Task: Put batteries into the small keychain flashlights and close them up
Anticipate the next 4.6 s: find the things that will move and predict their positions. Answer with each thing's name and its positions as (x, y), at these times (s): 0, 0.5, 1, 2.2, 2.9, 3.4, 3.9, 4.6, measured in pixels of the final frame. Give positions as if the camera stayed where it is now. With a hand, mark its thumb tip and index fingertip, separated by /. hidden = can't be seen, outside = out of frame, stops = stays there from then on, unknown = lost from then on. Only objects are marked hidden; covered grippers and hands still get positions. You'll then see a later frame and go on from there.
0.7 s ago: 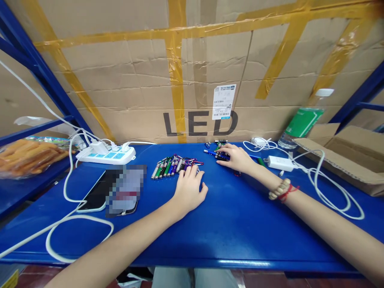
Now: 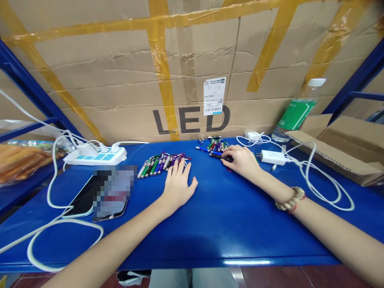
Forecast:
black keychain flashlight: (228, 158) (204, 175) (197, 175) stops
left hand: (194, 177)/(191, 164) (202, 177)/(206, 168) (202, 177)/(203, 175) (201, 178)/(203, 176) (201, 177)/(203, 176) (201, 177)/(203, 176) (201, 178)/(202, 177) (201, 176)/(203, 170)
right hand: (223, 159)/(222, 157) (207, 177)/(203, 173) (213, 163)/(210, 157) (220, 160)/(220, 146) (220, 159)/(219, 153) (227, 155)/(223, 156) (224, 157)/(219, 155) (211, 165)/(210, 164)

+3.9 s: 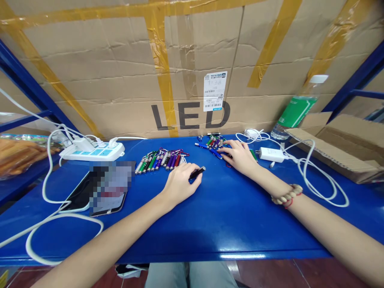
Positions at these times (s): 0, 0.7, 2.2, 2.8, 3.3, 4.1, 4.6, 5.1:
right hand: (222, 153)/(218, 152) (209, 161)/(208, 160) (222, 154)/(217, 149) (220, 155)/(222, 157) (208, 163)/(207, 163) (228, 152)/(222, 150) (223, 153)/(217, 147) (225, 155)/(219, 152)

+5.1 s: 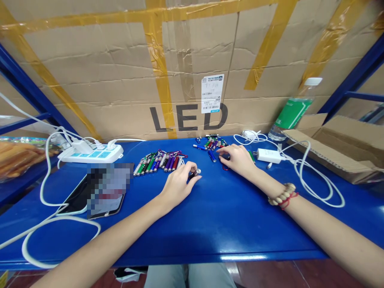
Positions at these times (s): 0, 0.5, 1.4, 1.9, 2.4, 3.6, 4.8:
left hand: (199, 176)/(196, 172) (199, 176)/(197, 172) (198, 174)/(198, 170) (197, 173)/(197, 168) (198, 174)/(198, 169) (199, 175)/(204, 170) (199, 174)/(200, 169)
right hand: (222, 156)/(217, 153) (223, 156)/(218, 154) (205, 170)/(196, 164) (220, 156)/(215, 154) (229, 157)/(225, 158) (204, 166)/(202, 162) (209, 180)/(207, 173)

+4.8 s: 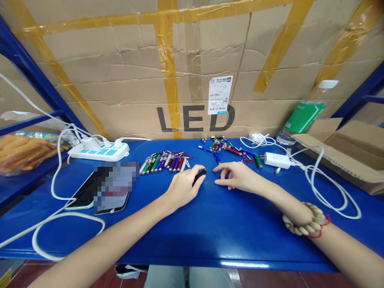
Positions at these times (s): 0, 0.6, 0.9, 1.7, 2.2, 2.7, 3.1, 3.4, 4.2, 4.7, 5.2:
flashlight end cap with keychain clip: hidden (215, 180) (211, 177) (209, 171) (209, 171) (208, 172) (209, 178) (210, 179) (205, 173) (203, 170) (204, 173)
left hand: (204, 176)/(206, 171) (204, 176)/(207, 171) (204, 177)/(207, 172) (202, 176)/(207, 171) (202, 176)/(211, 168) (201, 176)/(208, 172) (202, 181)/(205, 183) (203, 183)/(204, 184) (200, 177)/(211, 171) (198, 173)/(204, 167) (195, 174)/(203, 170)
right hand: (214, 182)/(212, 174) (212, 188)/(208, 180) (210, 181)/(206, 173) (210, 170)/(208, 169) (209, 173)/(207, 169) (209, 175)/(206, 173) (209, 181)/(211, 183) (208, 181)/(214, 184) (203, 177)/(213, 179) (205, 172)/(202, 169) (204, 176)/(204, 172)

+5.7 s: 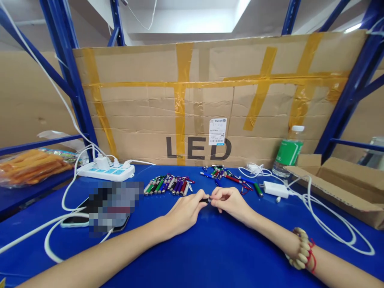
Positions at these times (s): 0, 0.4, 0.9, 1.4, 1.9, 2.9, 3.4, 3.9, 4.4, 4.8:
left hand: (204, 202)/(206, 204) (201, 198)/(204, 201) (206, 200)/(210, 198) (205, 198)/(211, 196) (207, 204)/(213, 206) (207, 204)/(207, 206) (208, 204)/(211, 202) (207, 202)/(210, 201) (206, 200)/(212, 199) (206, 200)/(213, 198)
right hand: (209, 203)/(217, 204) (204, 196)/(209, 200) (209, 199)/(214, 202) (208, 198)/(211, 196) (213, 203)/(217, 208) (208, 203)/(217, 207) (208, 199)/(217, 205) (208, 200)/(212, 202) (211, 199)/(213, 200) (212, 200)/(211, 199)

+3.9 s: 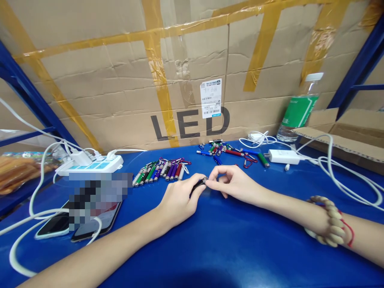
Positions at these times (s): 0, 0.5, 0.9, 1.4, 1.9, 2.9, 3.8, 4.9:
black keychain flashlight: (199, 184) (202, 182) (202, 182) (203, 183) (206, 191) (204, 188) (201, 187) (200, 184)
flashlight end cap with keychain clip: (205, 181) (206, 180) (207, 180) (208, 183) (210, 190) hidden hidden (206, 182)
left hand: (204, 186)/(208, 184) (203, 185)/(209, 181) (202, 184)/(211, 180) (205, 185)/(210, 187) (208, 194)/(210, 197) (205, 191)/(208, 190) (206, 188)/(207, 187) (205, 185)/(207, 181)
right hand: (205, 185)/(210, 185) (207, 183)/(210, 183) (209, 184)/(208, 182) (209, 187)/(212, 188) (207, 196)/(219, 198) (203, 189)/(217, 193) (203, 184)/(212, 190) (207, 187)/(213, 186)

